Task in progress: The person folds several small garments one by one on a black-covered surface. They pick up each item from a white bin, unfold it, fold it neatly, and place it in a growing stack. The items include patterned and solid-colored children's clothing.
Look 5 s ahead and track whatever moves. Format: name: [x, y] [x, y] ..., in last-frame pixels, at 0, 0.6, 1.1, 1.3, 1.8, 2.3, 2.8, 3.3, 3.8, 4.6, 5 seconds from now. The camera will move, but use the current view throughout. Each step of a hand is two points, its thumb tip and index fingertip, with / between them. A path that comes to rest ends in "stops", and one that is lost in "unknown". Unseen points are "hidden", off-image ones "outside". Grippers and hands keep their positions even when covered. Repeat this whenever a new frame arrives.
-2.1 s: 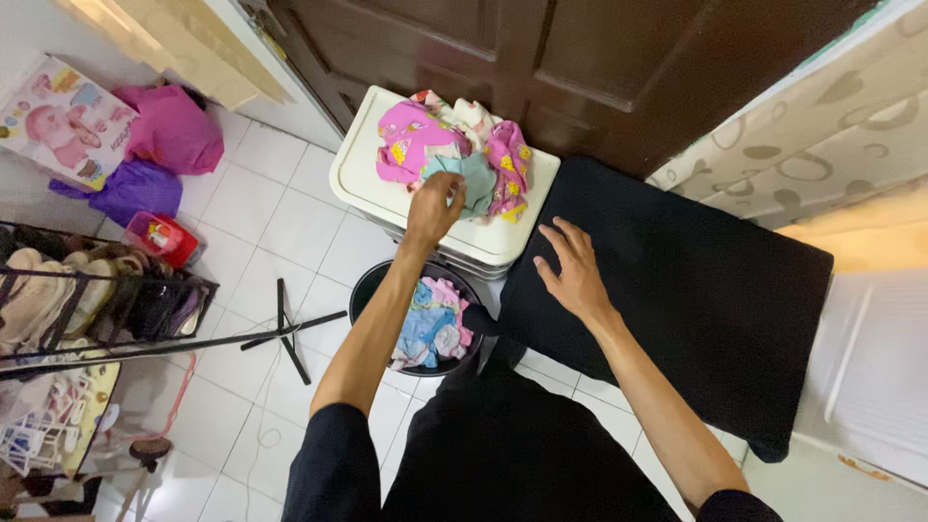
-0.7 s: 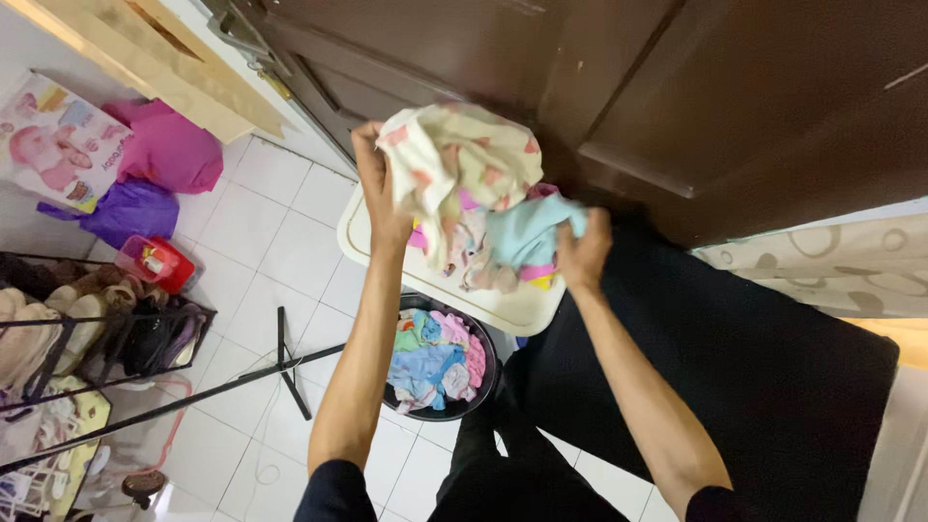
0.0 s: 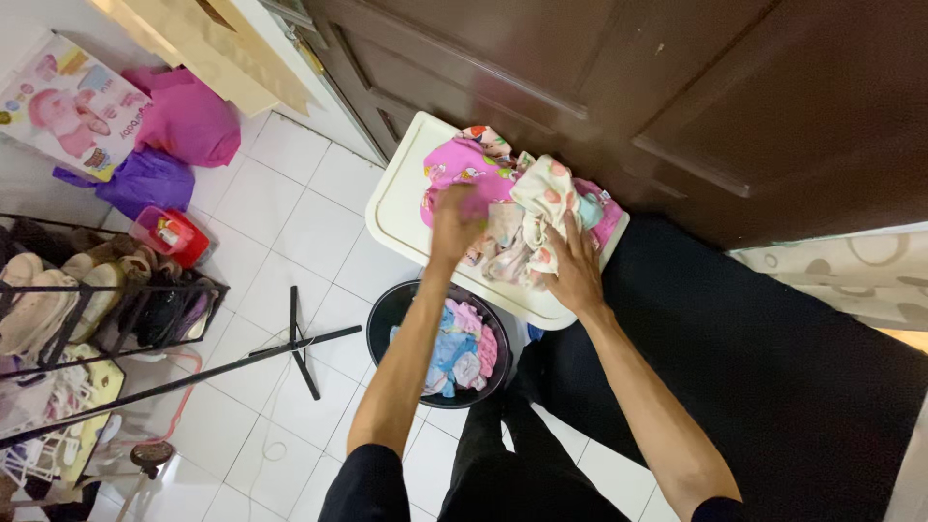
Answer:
pink cartoon-print pants with yellow cuffs: [464, 171] [475, 171] [578, 181] [627, 228] [853, 449] outside outside outside [805, 479] [694, 426] [681, 379]
left hand: [480, 220]/[475, 190] [448, 171]/[444, 162] [547, 142]/[551, 136] [567, 189]/[577, 185] [815, 391]/[873, 286] outside outside outside outside [627, 319]/[626, 313] [629, 283]/[622, 278]
right hand: [543, 274]/[547, 226] [538, 273]/[554, 220] [557, 253]/[615, 175] [644, 259]/[662, 216] outside outside outside outside [788, 507]/[794, 497] [845, 521]/[839, 508] [853, 450]/[851, 445]

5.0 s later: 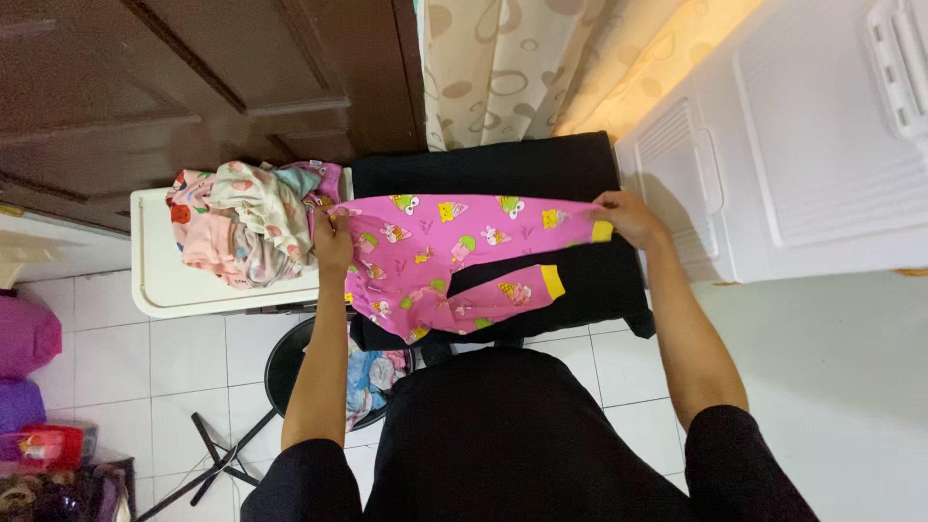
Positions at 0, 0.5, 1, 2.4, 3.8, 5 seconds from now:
pink cartoon-print pants with yellow cuffs: [442, 254] [444, 244] [449, 244] [454, 245] [466, 232] [480, 240]
left hand: [342, 212]/[339, 212] [348, 207]/[342, 203] [364, 275]/[350, 267] [349, 285]/[348, 271] [347, 219]/[344, 224] [349, 226]/[333, 230]
right hand: [587, 215]/[588, 213] [579, 206]/[594, 186] [523, 312]/[524, 284] [563, 291]/[561, 279] [594, 193]/[599, 191] [614, 194]/[617, 194]

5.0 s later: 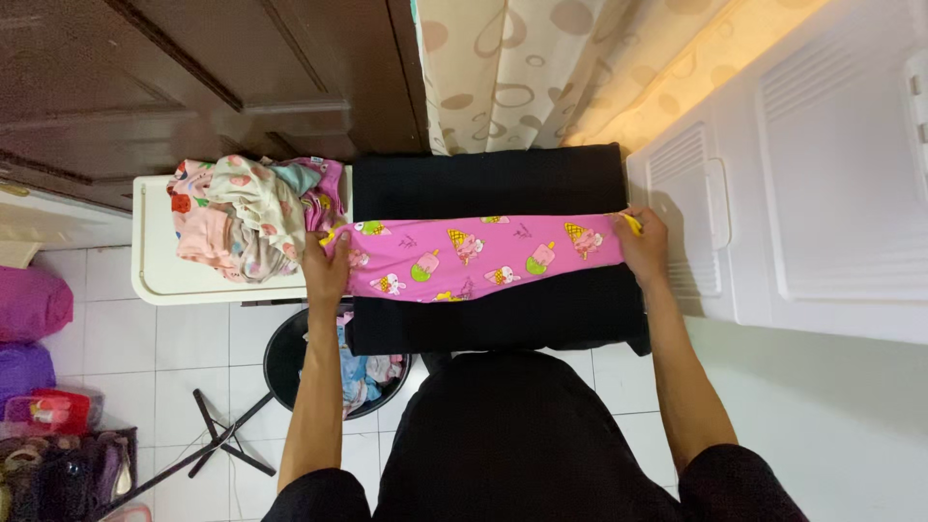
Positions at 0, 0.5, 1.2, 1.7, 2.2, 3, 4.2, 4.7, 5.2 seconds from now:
pink cartoon-print pants with yellow cuffs: [476, 257] [471, 262] [464, 255] [467, 259] [472, 264] [470, 262] [457, 268] [414, 274] [395, 267]
left hand: [343, 236]/[327, 238] [396, 261]/[390, 251] [456, 287]/[447, 283] [459, 285]/[445, 285] [456, 309]/[446, 313] [467, 308]/[469, 298] [427, 276]/[383, 240] [400, 259]/[403, 242] [371, 257]/[376, 251]
right hand: [616, 217]/[619, 217] [587, 249]/[600, 233] [481, 288]/[475, 271] [485, 284]/[484, 279] [491, 305]/[491, 293] [579, 236]/[590, 224] [567, 240]/[595, 218] [448, 254]/[472, 215] [416, 296]/[421, 260]

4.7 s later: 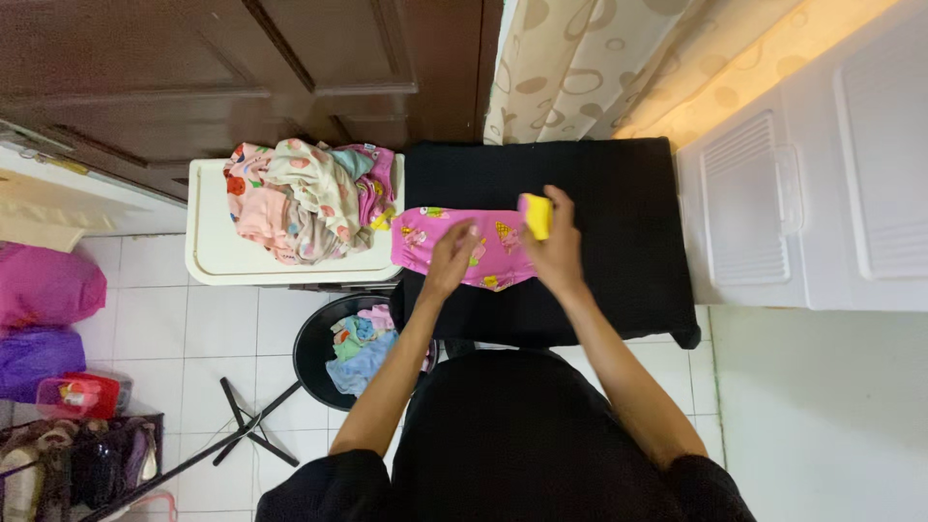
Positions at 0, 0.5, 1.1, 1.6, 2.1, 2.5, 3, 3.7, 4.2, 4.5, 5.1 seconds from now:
pink cartoon-print pants with yellow cuffs: [486, 246] [458, 242] [460, 246] [457, 247] [452, 242] [518, 239] [549, 255] [556, 252] [588, 249] stops
left hand: [474, 231]/[470, 218] [436, 233]/[440, 227] [426, 232]/[414, 219] [426, 240]/[391, 225] [409, 232]/[393, 222] [464, 234]/[457, 212] [504, 255]/[488, 233] [502, 256]/[471, 237] [555, 254]/[523, 221] [585, 269]/[566, 232] [560, 265]/[543, 225]
right hand: [524, 226]/[551, 188] [482, 270]/[491, 233] [512, 272]/[501, 261] [503, 238]/[519, 237] [503, 227]/[512, 224] [571, 221]/[585, 215] [571, 255]/[587, 222] [528, 280]/[546, 235] [564, 248]/[554, 231] [581, 238]/[578, 225] [584, 246]/[604, 223]

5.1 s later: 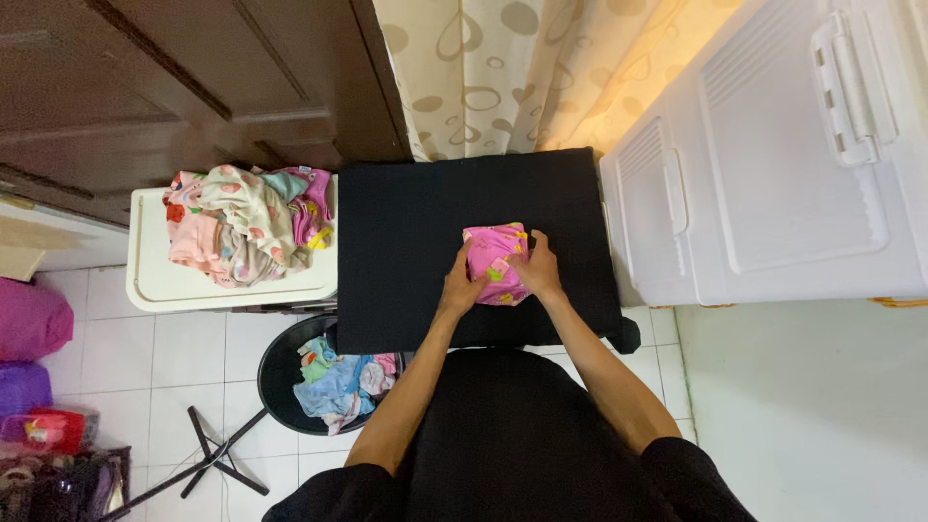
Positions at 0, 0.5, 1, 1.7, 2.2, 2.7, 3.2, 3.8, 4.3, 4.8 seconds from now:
pink cartoon-print pants with yellow cuffs: [497, 261] [499, 248] [497, 269] [512, 232] [539, 175] [544, 171] [545, 174] [563, 164] stops
cream garment with strawberry print: [248, 210] [248, 210] [248, 210] [248, 210] [248, 210] [248, 210] [248, 210] [248, 210] [248, 210] [241, 192]
left hand: [486, 277]/[468, 238] [502, 292]/[452, 235] [492, 264]/[491, 235] [500, 213]/[493, 209] [519, 154]/[516, 144] [545, 178]/[545, 150] [539, 190]/[525, 152] [409, 223]/[400, 211] [266, 252]/[262, 244] [236, 262]/[231, 252]
right hand: [511, 256]/[531, 233] [515, 234]/[528, 196] [499, 251]/[490, 211] [537, 220]/[554, 188] [569, 154]/[575, 138] [554, 172]/[559, 146] [545, 186]/[554, 158] [434, 206]/[428, 187] [292, 222]/[284, 211] [266, 222]/[253, 190]

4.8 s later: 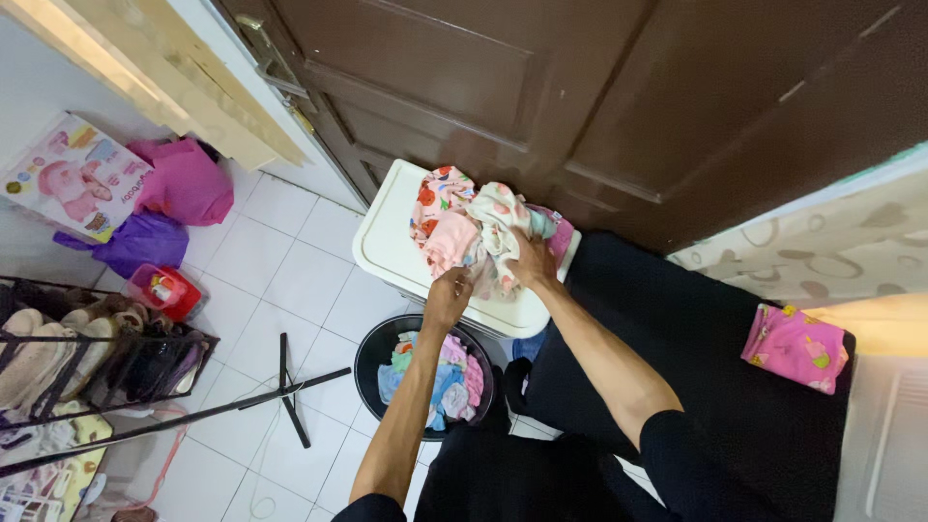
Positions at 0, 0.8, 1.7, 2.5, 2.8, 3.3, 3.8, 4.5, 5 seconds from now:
cream garment with strawberry print: [500, 222] [509, 216] [538, 243] stops
peach shorts: [450, 242] [452, 239] [532, 196] [715, 352] [704, 360] [726, 404] [841, 429] [923, 472] outside
left hand: [469, 284]/[467, 271] [437, 239]/[432, 229] [510, 172]/[515, 167] [680, 335]/[681, 295] [691, 398]/[704, 337] [733, 391]/[745, 370] [815, 438]/[825, 381] [885, 425]/[874, 415] outside
right hand: [507, 260]/[513, 227] [530, 242]/[522, 222] [530, 233]/[537, 200] [748, 324]/[746, 307] [738, 328]/[735, 319] [775, 407]/[794, 375] [907, 426]/[913, 413] outside outside

